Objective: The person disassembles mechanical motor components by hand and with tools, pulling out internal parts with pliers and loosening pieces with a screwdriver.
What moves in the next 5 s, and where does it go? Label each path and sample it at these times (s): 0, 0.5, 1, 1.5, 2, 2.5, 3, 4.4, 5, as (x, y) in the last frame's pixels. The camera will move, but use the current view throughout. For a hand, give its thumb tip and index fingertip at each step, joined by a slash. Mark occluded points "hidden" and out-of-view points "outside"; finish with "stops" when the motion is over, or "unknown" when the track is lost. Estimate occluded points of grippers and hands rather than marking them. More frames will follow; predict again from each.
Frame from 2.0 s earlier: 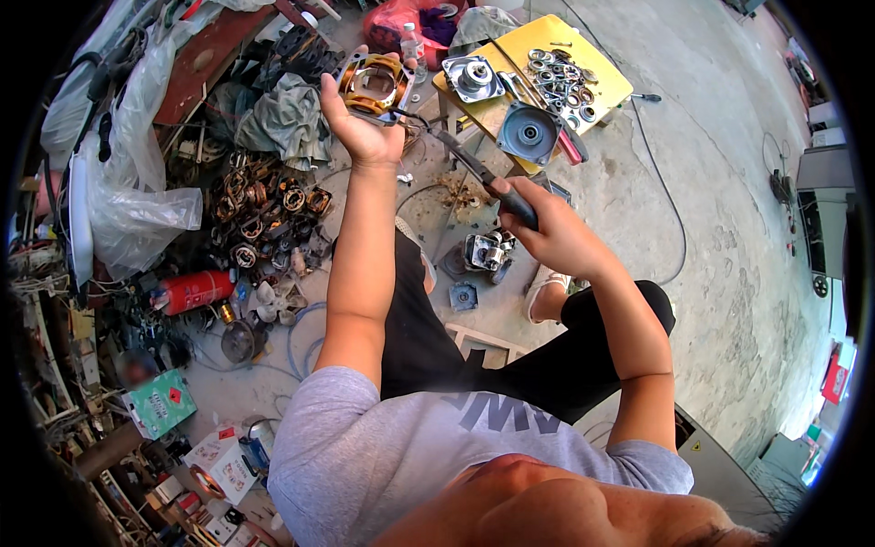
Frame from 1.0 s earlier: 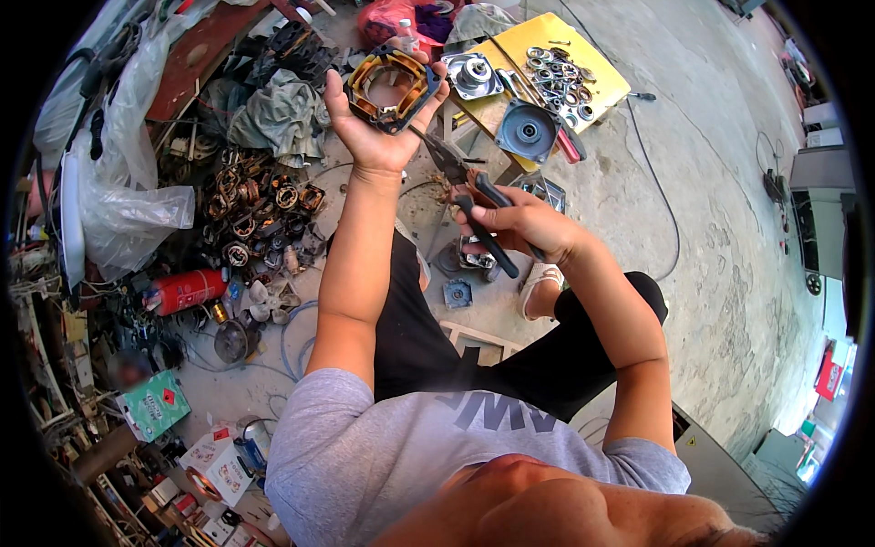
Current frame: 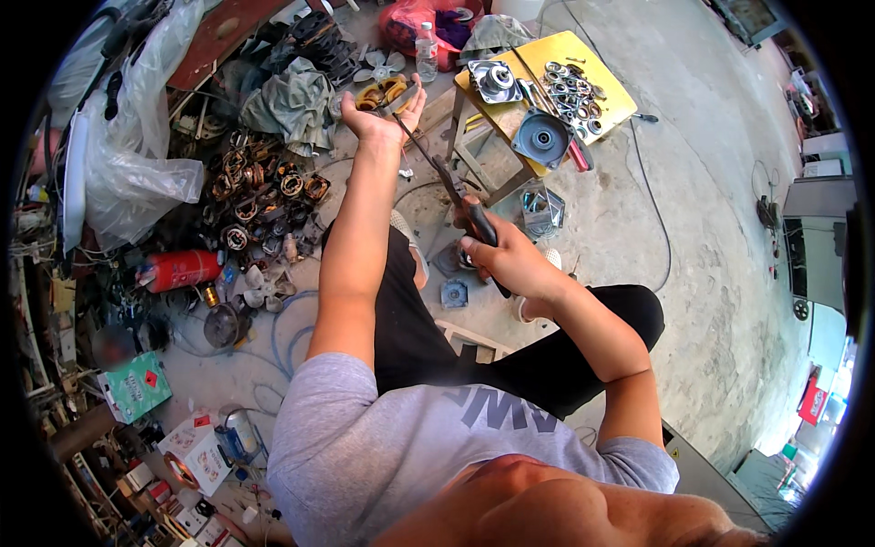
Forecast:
copper-wound motor stator: (384, 93) (317, 102) (257, 185) (313, 240) (266, 204) hidden hidden hidden hidden
black-handled pliers: (468, 212) (501, 284) (427, 253) (462, 249) (504, 257) (496, 279) (641, 163) (615, 95) (615, 95)
blue-gray motor end cover: (543, 138) (543, 138) (543, 138) (543, 138) (543, 138) (543, 138) (543, 138) (514, 142) (460, 120)
short black wire: (412, 137) (467, 219) (400, 203) hidden hidden hidden hidden hidden hidden
left hand: (344, 94)/(389, 77) (266, 112)/(310, 81) (185, 196)/(256, 145) (279, 242)/(310, 223) (253, 241)/(286, 237) (318, 272)/(328, 279) (300, 114)/(304, 107) (477, 99)/(527, 124) (413, 87)/(483, 105)
right hand: (460, 242)/(457, 224) (495, 296)/(493, 290) (441, 265)/(436, 255) (483, 271)/(462, 234) (512, 281)/(502, 246) (502, 295)/(491, 265) (628, 153)/(623, 155) (547, 111)/(544, 126) (574, 142)/(584, 155)

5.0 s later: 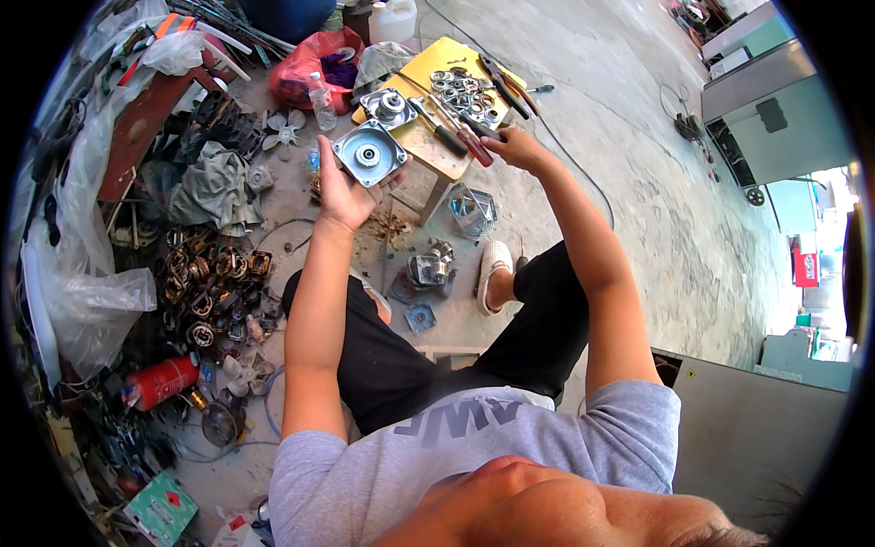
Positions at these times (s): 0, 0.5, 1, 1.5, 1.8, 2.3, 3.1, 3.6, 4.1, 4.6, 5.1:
blue-gray motor end cover: (369, 153) (355, 148) (325, 116) (321, 131) (325, 132) (324, 134) (334, 140) (334, 141) (305, 139) (314, 137) (320, 130)
long black-handled screwdriver: (455, 114) (505, 92) (457, 149) (435, 184) (436, 187) (434, 192) (424, 202) (415, 208) (407, 202) stops
left hand: (318, 137)/(385, 133) (304, 135)/(363, 123) (259, 111)/(334, 81) (254, 128)/(324, 93) (258, 128)/(325, 94) (268, 120)/(326, 94) (294, 122)/(334, 103) (299, 124)/(330, 109) (258, 133)/(298, 102) (263, 129)/(310, 97) (275, 123)/(314, 90)
right hand: (480, 137)/(493, 145) (523, 99)/(515, 110) (478, 170)/(462, 160) (488, 211)/(466, 188) (488, 208)/(462, 195) (487, 202)/(458, 210) (461, 212)/(431, 201) (439, 238)/(423, 211) (444, 221)/(418, 206) (456, 209)/(423, 204) (456, 210)/(420, 204)

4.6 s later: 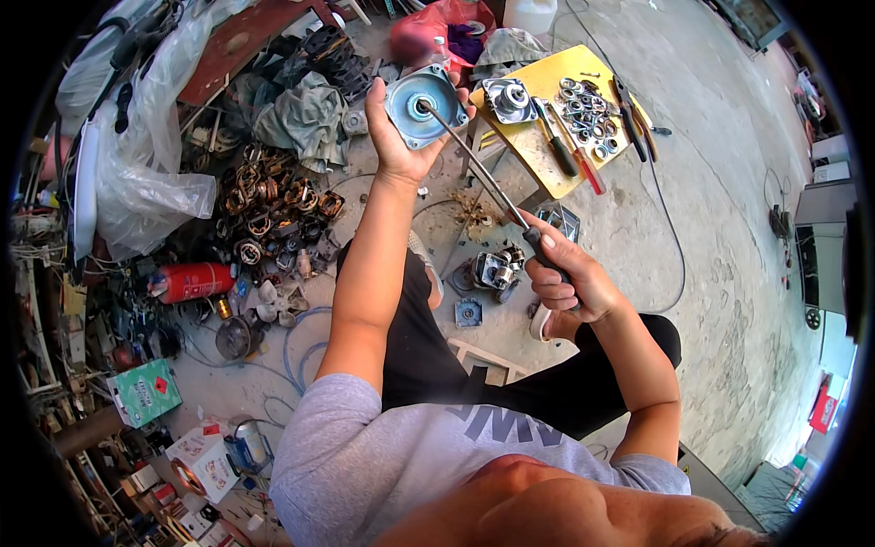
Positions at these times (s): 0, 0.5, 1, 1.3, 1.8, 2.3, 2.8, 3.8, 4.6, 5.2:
blue-gray motor end cover: (424, 107) (432, 102) (437, 101) (442, 113) (436, 104) (552, 141) (545, 124) (468, 111) stops
long black-handled screwdriver: (506, 202) (508, 207) (500, 202) (501, 201) (559, 193) (643, 180) (707, 175) (547, 179) stops
metal retaining ring: hidden hidden hidden hidden (488, 111) hidden hidden (556, 111) stops
left hand: (371, 80)/(430, 63) (385, 79)/(436, 57) (396, 81)/(437, 59) (403, 84)/(437, 72) (392, 80)/(440, 72) (526, 89)/(583, 123) (513, 78)/(572, 104) (422, 76)/(476, 73) stops
right hand: (549, 235)/(516, 214) (549, 237)/(514, 214) (523, 246)/(509, 213) (521, 249)/(516, 206) (580, 234)/(574, 203) (658, 218)/(659, 192) (699, 216)/(703, 183) (581, 222)/(560, 181) (564, 224)/(551, 185) (574, 226)/(555, 186)

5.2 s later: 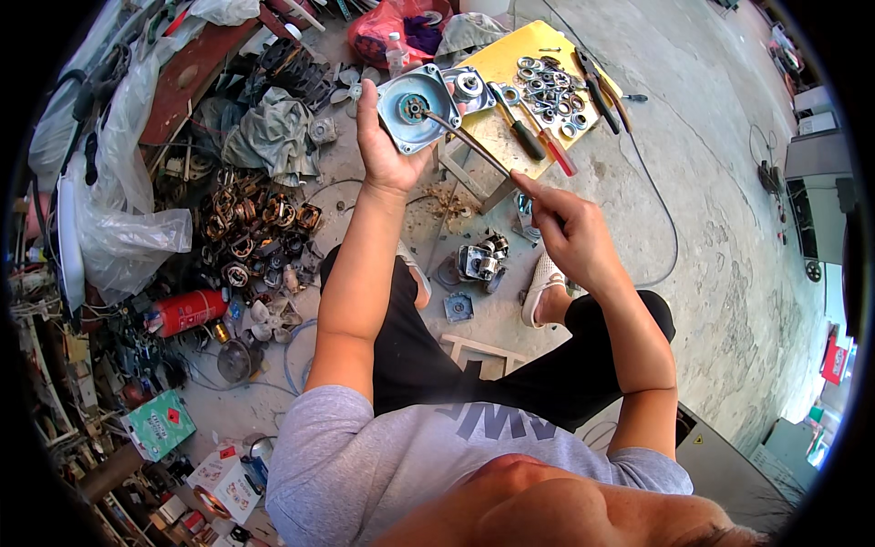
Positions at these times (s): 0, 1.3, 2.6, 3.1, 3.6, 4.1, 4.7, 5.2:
blue-gray motor end cover: (416, 109) (420, 109) (417, 115) (424, 116) (431, 114) (418, 109) (432, 116) (458, 133)
long black-handled screwdriver: (509, 174) (532, 163) (517, 170) (516, 176) (511, 176) (524, 173) (535, 164) (558, 134)
left hand: (356, 83)/(418, 68) (362, 84)/(420, 71) (359, 84)/(425, 70) (371, 88)/(431, 71) (376, 93)/(426, 73) (357, 87)/(420, 67) (381, 83)/(439, 78) (417, 87)/(475, 95)
right hand: (545, 214)/(518, 175) (561, 190)/(538, 160) (545, 203)/(525, 171) (545, 201)/(524, 172) (530, 202)/(516, 170) (540, 197)/(529, 172) (553, 190)/(542, 168) (552, 177)/(551, 158)

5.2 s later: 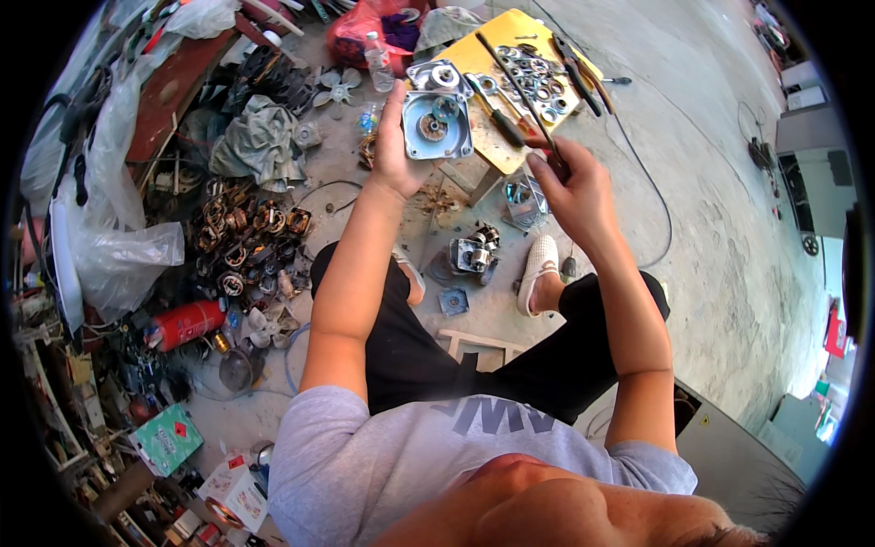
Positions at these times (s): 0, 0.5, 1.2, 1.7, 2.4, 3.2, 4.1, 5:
blue-gray motor end cover: (436, 126) (478, 168) (448, 136) (458, 144) (456, 139) (459, 135) (461, 136) (406, 115)
long black-handled screwdriver: (536, 119) (489, 138) (534, 85) (469, 118) (464, 123) (481, 103) (475, 113) (508, 108)
left hand: (392, 84)/(450, 86) (464, 110)/(507, 138) (417, 91)/(460, 97) (432, 95)/(474, 104) (425, 90)/(470, 96) (425, 87)/(475, 97) (432, 89)/(478, 102) (356, 89)/(417, 81)
right hand: (532, 162)/(531, 144) (503, 164)/(500, 144) (504, 115)/(503, 109) (473, 152)/(466, 134) (475, 151)/(469, 131) (480, 143)/(480, 124) (473, 148)/(474, 134) (532, 132)/(509, 100)

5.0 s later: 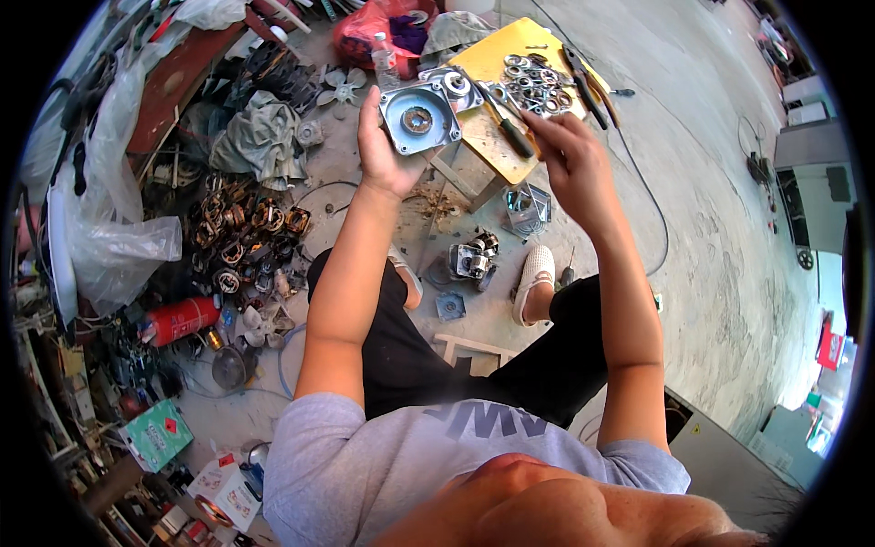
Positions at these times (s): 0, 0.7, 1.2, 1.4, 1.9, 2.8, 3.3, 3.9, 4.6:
blue-gray motor end cover: (418, 119) (417, 113) (422, 114) (425, 117) (437, 137) (430, 135) (431, 136) (427, 130) (435, 132)
long black-handled screwdriver: (522, 119) (499, 155) (497, 160) (500, 163) (519, 157) (515, 165) (521, 156) (517, 157) (526, 159)
left hand: (370, 90)/(432, 85) (370, 87)/(414, 68) (370, 91)/(418, 70) (371, 93)/(425, 73) (401, 93)/(465, 102) (410, 105)/(448, 98) (419, 114)/(454, 99) (419, 118)/(448, 96) (466, 156)/(450, 102)
right hand: (544, 144)/(524, 111) (536, 183)/(502, 147) (524, 187)/(497, 151) (524, 190)/(498, 154) (555, 179)/(519, 150) (550, 187)/(514, 160) (556, 183)/(520, 152) (548, 177)/(515, 150) (554, 182)/(527, 157)

